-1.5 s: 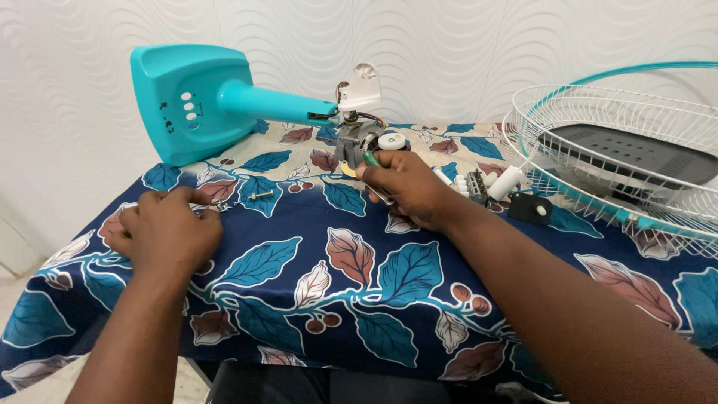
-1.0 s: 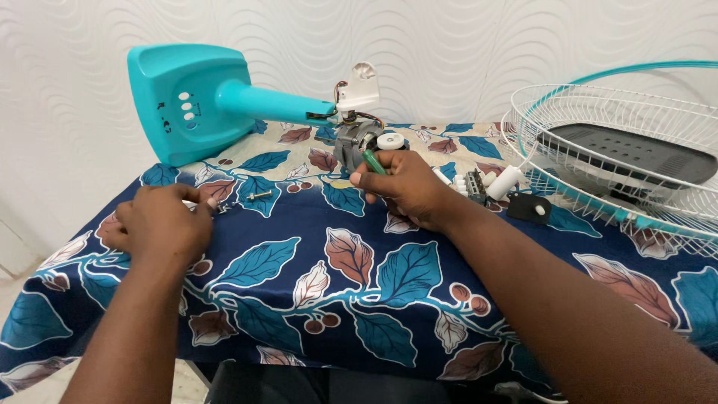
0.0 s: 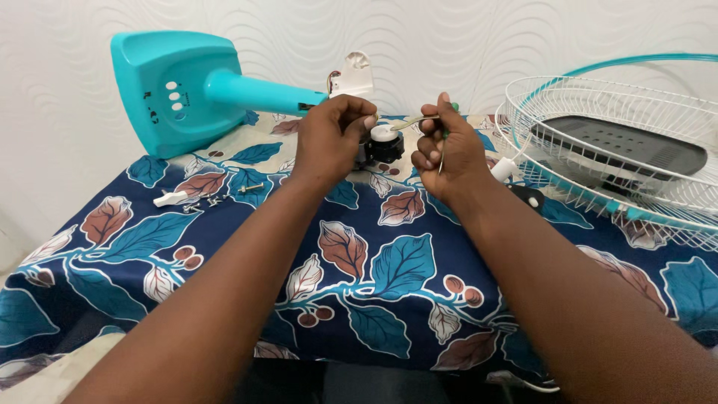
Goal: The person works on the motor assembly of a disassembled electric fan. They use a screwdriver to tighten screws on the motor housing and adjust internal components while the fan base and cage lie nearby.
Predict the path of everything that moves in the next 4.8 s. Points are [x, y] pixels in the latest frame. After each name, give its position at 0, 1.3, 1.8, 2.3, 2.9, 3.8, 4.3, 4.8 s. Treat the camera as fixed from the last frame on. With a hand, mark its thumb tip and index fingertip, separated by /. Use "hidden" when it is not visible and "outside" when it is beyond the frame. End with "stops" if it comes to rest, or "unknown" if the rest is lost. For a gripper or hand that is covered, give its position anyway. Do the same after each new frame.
green-handled screwdriver: [447, 137] [444, 134] [443, 134] [442, 139] [447, 136] [455, 132] [461, 124] [460, 125]
left hand: [369, 120]/[370, 113] [381, 121]/[382, 115] [385, 123]/[386, 115] [387, 132]/[387, 118] [393, 137]/[390, 114] [394, 147]/[392, 122] [393, 146]/[391, 123] [393, 148]/[387, 116]
right hand: [446, 95]/[431, 112] [434, 106]/[428, 120] [432, 108]/[428, 121] [442, 103]/[431, 119] [450, 100]/[431, 118] [473, 103]/[442, 121] [442, 119]/[438, 123] [442, 121]/[437, 123]

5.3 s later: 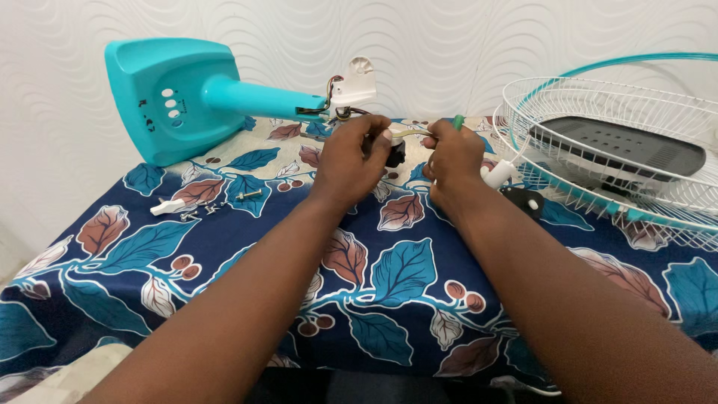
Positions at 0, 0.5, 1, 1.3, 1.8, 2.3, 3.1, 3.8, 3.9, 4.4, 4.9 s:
small silver screw: hidden hidden [371, 107] [372, 110] [373, 116] [374, 121] [368, 115] [361, 130] [360, 132] [355, 143] [305, 178]
left hand: [388, 136]/[385, 124] [380, 113]/[378, 115] [366, 107]/[364, 99] [366, 110]/[365, 100] [370, 118]/[363, 103] [372, 123]/[374, 112] [366, 117]/[369, 105] [374, 124]/[367, 121] [374, 120]/[369, 122] [350, 148]/[345, 142] [306, 180]/[296, 177]

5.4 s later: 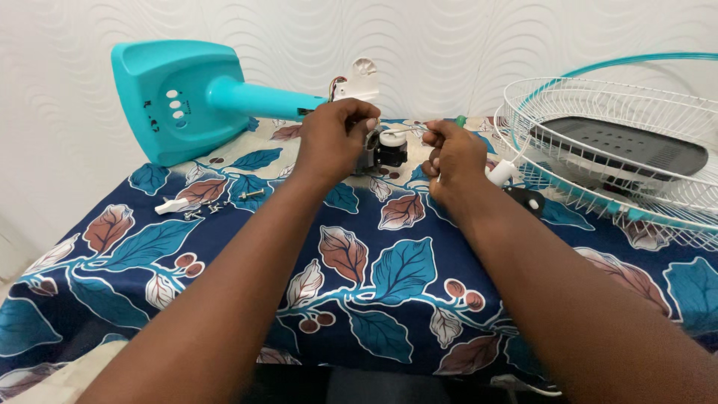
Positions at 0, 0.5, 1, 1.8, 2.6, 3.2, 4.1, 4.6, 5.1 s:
small silver screw: [377, 119] [390, 127] [390, 127] [396, 127] [396, 131] [396, 129] hidden hidden hidden
left hand: [372, 124]/[374, 115] [387, 130]/[387, 121] [388, 128]/[390, 119] [395, 131]/[400, 125] [395, 135]/[398, 126] [394, 129]/[399, 128] [394, 134]/[402, 128] [392, 121]/[386, 121] [410, 125]/[389, 134]
right hand: [436, 122]/[433, 128] [433, 116]/[440, 126] [450, 114]/[435, 123] [445, 116]/[431, 124] stops

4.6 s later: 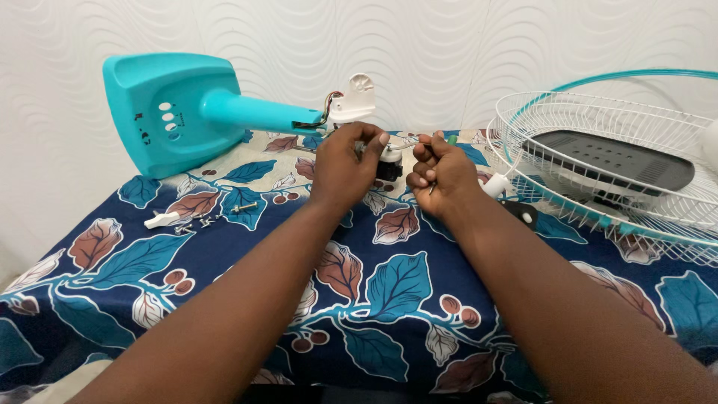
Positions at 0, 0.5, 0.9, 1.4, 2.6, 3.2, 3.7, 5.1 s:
green-handled screwdriver: [447, 148] [446, 149] [446, 148] [446, 148] [447, 147] [446, 147] [446, 147] [431, 146]
flat metal link arm: [404, 145] [408, 142] [405, 145] [406, 143] [406, 143] [404, 144] [403, 144] [387, 179]
left hand: [385, 135]/[379, 136] [403, 140]/[382, 148] [392, 139]/[388, 144] [397, 135]/[382, 141] [392, 139]/[383, 143] [391, 140]/[385, 143] [388, 141]/[388, 141] [385, 155]/[381, 139]
right hand: [440, 133]/[425, 139] [438, 134]/[424, 139] [438, 133]/[424, 139] [438, 132]/[424, 139] [437, 130]/[422, 138] [437, 131]/[422, 139] [436, 131]/[422, 138] [446, 113]/[415, 148]

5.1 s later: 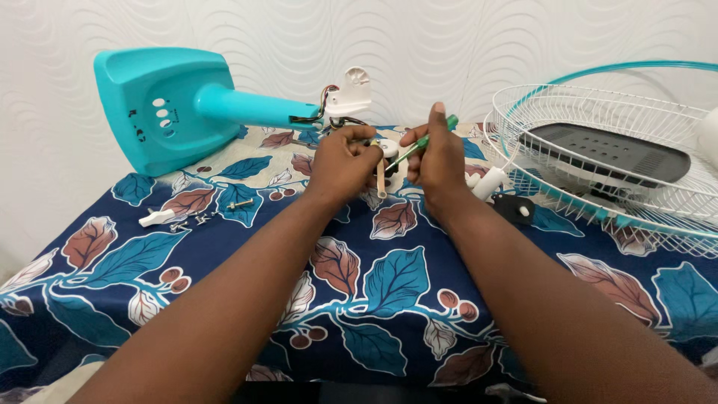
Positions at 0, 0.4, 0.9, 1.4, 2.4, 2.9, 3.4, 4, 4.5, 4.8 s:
green-handled screwdriver: [424, 141] [428, 126] [429, 106] [419, 108] [419, 109] [410, 107] [408, 105] [400, 98] [403, 102] [403, 104]
left hand: [379, 150]/[374, 135] [381, 148]/[380, 143] [387, 150]/[387, 147] stops
right hand: [439, 108]/[409, 143] [412, 121]/[412, 118] [415, 106]/[410, 111] [404, 110]/[402, 108] [386, 120]/[429, 74] [415, 105]/[428, 58] [414, 98]/[420, 64] [410, 88]/[412, 58] [401, 105]/[425, 59] [391, 110]/[422, 58]

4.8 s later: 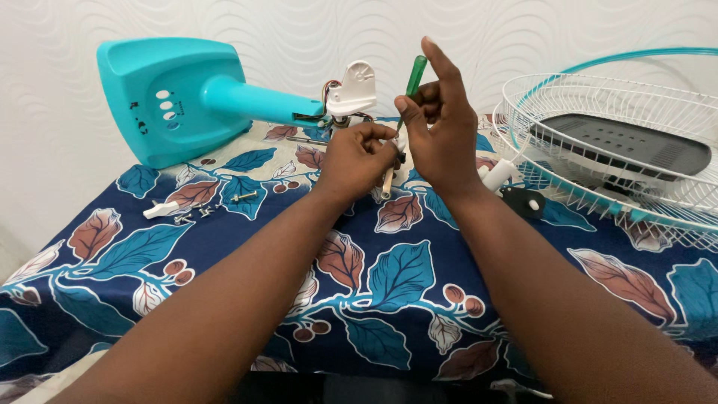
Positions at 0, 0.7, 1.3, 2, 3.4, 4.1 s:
flat metal link arm: [388, 177] [399, 174] [400, 174] [413, 171] stops
left hand: [394, 147]/[393, 137] [399, 147]/[396, 137] [403, 147]/[396, 137] [410, 150]/[396, 139] [402, 151]/[392, 142] [405, 154]/[394, 139]

